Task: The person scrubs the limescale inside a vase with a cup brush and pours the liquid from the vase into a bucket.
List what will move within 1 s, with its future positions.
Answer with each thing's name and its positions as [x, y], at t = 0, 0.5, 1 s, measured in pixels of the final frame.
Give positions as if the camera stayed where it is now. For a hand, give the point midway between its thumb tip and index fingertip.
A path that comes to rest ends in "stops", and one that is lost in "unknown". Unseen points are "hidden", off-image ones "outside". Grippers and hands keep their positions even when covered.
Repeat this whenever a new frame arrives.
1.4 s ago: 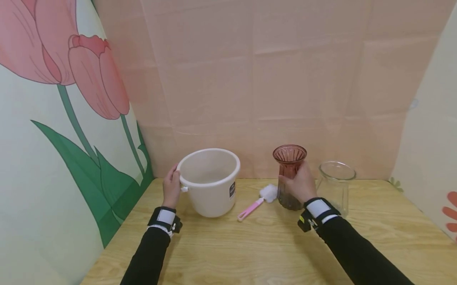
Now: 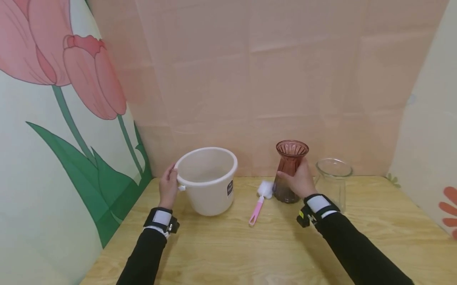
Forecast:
left hand: [186, 166] [185, 162] [223, 163]
right hand: [300, 164] [299, 168] [312, 175]

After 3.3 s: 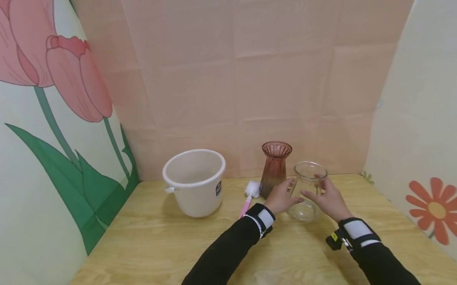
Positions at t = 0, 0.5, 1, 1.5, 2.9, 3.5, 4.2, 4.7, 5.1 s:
clear glass vase: [306, 192] [295, 197] [284, 204] [273, 208] [260, 212] stops
left hand: [312, 189] [300, 196] [289, 203] [280, 208] [267, 218] [253, 203] [253, 212] [250, 215] [249, 204]
right hand: [321, 182] [309, 188] [295, 194] [284, 200] [270, 204] unknown

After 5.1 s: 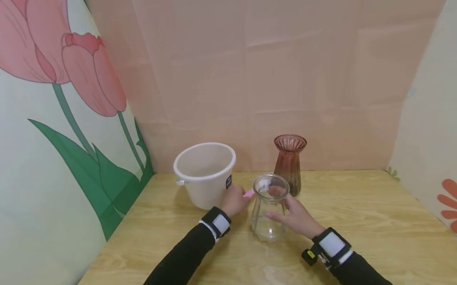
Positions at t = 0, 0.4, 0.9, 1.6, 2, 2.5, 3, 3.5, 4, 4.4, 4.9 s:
pink-handled cup brush with white sponge head: [253, 192] [252, 184] [248, 184] [246, 155] [261, 160] [274, 174] [272, 189] [270, 193] [269, 193] [269, 198] [269, 197]
left hand: [259, 200] [260, 184] [258, 174] [255, 150] [265, 151] [279, 165] [285, 178] [287, 187] [290, 189] [288, 187] [288, 183]

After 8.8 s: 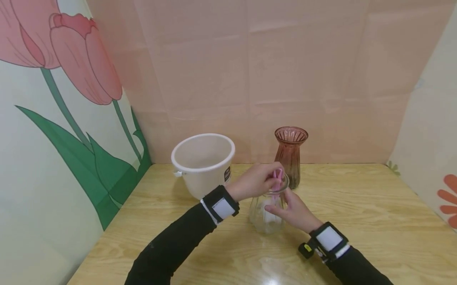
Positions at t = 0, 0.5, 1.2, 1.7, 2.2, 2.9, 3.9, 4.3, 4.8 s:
pink-handled cup brush with white sponge head: [273, 196] [274, 191] [271, 178] [269, 172] [268, 169] [271, 177] [274, 191] [273, 192] [271, 193]
left hand: [292, 181] [292, 180] [287, 172] [283, 164] [282, 159] [284, 166] [293, 183] stops

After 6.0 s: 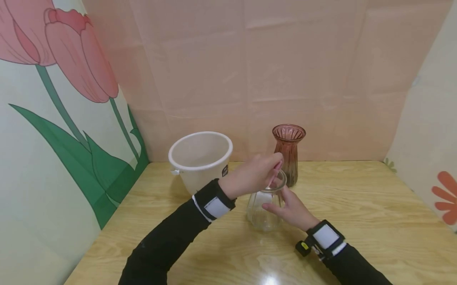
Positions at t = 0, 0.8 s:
pink-handled cup brush with white sponge head: [268, 186] [272, 172]
left hand: [287, 171] [290, 159]

